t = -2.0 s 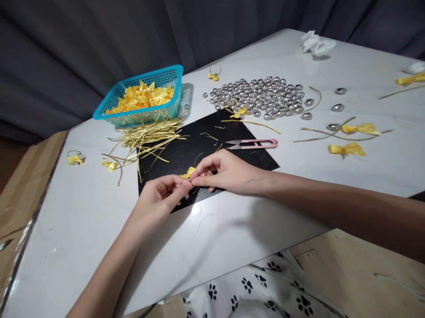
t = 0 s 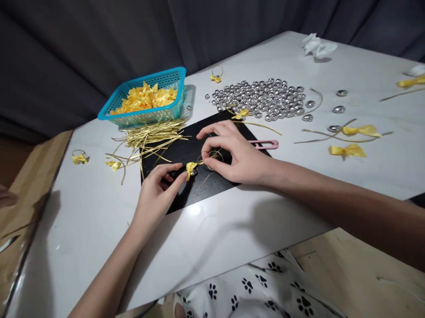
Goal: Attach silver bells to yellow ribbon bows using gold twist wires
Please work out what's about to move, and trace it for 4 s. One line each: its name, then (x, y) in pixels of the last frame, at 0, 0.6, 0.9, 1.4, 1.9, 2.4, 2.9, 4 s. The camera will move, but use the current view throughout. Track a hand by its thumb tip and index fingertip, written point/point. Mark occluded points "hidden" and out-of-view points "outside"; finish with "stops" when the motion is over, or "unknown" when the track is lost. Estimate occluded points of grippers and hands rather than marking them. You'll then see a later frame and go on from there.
yellow ribbon bow with silver bell: (191, 169) (191, 174) (191, 180) (194, 184) (193, 184) (194, 183) (192, 183) (176, 164)
thin gold wire: (210, 162) (213, 172) (207, 181) (200, 168) (202, 173) (203, 171) (204, 174) (212, 162)
left hand: (186, 173)/(183, 167) (193, 176)/(192, 176) (197, 180)/(198, 182) (196, 180)/(198, 184) (196, 178)/(198, 181) (197, 180)/(199, 181) (198, 180)/(196, 182) (176, 169)/(175, 173)
right hand: (207, 160)/(208, 163) (202, 183)/(203, 183) (196, 194)/(198, 196) (201, 176)/(202, 180) (201, 178)/(200, 181) (201, 177)/(200, 179) (198, 177)/(199, 181) (230, 148)/(220, 144)

